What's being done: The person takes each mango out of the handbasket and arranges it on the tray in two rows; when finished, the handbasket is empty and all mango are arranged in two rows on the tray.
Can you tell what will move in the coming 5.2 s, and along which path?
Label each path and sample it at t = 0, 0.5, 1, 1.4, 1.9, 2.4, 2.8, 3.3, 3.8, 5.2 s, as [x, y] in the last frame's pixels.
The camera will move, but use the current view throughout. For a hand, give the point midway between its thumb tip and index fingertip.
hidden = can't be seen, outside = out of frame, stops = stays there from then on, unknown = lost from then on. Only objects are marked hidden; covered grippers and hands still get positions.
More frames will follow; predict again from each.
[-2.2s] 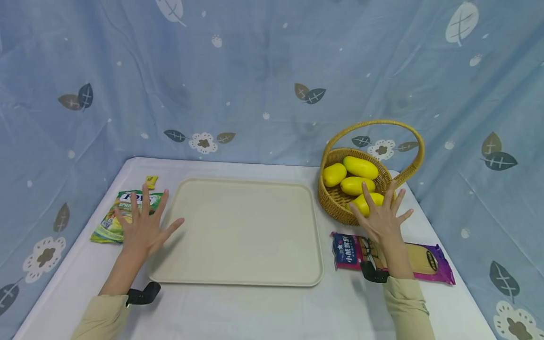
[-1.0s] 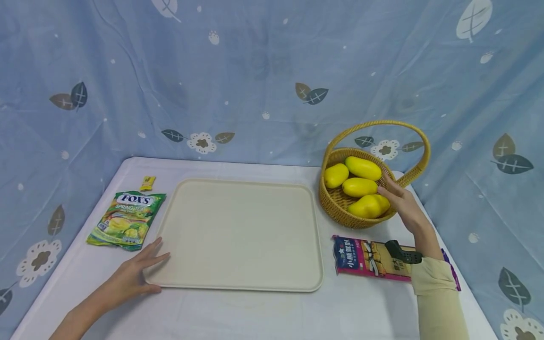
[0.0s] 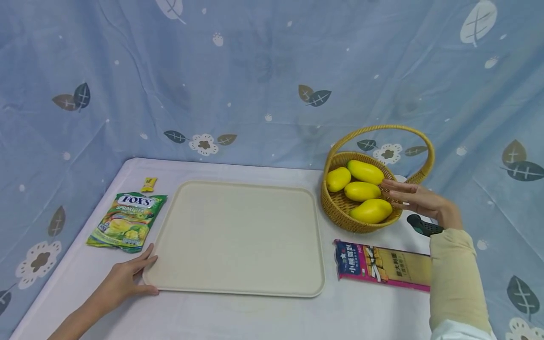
yellow mango: [371, 212] [371, 212] [371, 212] [371, 212] [371, 212] [369, 213] [365, 212] [360, 215] [357, 214] [350, 210]
right hand: [389, 188] [378, 178] [360, 169] [364, 171] [384, 187] [380, 195] [377, 191] [374, 200] [368, 206] [351, 210]

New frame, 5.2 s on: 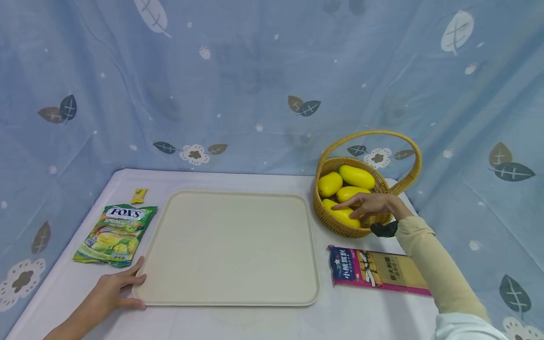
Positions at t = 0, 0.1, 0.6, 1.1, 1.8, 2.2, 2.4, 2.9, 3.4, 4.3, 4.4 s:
yellow mango: [342, 214] [342, 213] [341, 213] [342, 209] [348, 202] [351, 200] [355, 201] [357, 207] [341, 211] [300, 222] [296, 222]
right hand: [343, 214] [343, 214] [342, 214] [348, 206] [354, 198] [358, 195] [363, 196] [365, 201] [351, 207] [307, 220] [303, 220]

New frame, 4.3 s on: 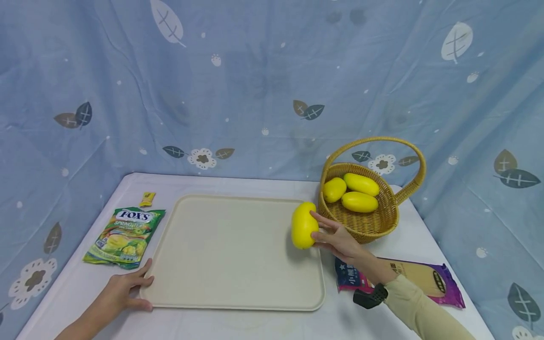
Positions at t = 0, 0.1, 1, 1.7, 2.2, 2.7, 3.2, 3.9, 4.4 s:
yellow mango: [304, 226] [301, 226] [260, 219] [234, 211] [217, 210] [219, 211] [218, 211] stops
right hand: [312, 224] [307, 224] [267, 215] [239, 208] [219, 207] stops

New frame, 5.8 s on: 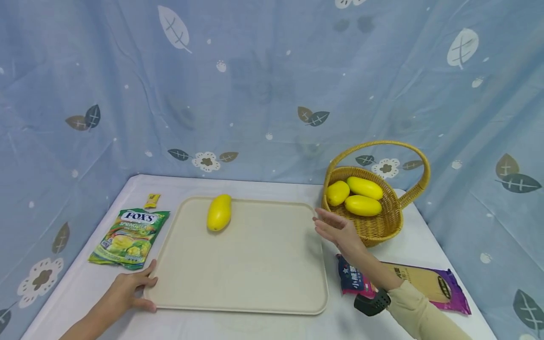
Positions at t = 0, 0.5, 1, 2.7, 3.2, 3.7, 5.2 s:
right hand: [320, 217] [369, 205] [375, 201] unknown

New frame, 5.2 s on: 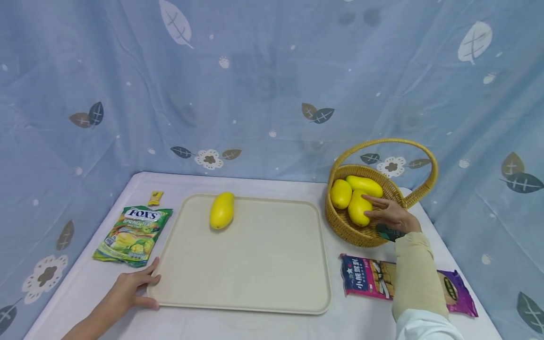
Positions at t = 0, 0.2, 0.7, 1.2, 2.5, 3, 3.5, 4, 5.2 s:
yellow mango: [360, 208] [360, 209] [365, 207] [366, 210] [356, 212] [337, 208] [318, 207] [300, 206] [282, 212]
right hand: [367, 206] [367, 206] [373, 205] [373, 206] [367, 209] [346, 204] [327, 202] [308, 200] [290, 210]

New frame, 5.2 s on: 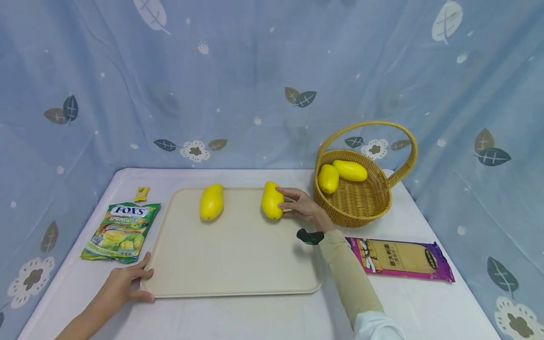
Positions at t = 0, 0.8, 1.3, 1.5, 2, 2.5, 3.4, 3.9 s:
right hand: [279, 198] [272, 198] [268, 198] [268, 197] [270, 196] [269, 197] [273, 195] [292, 191]

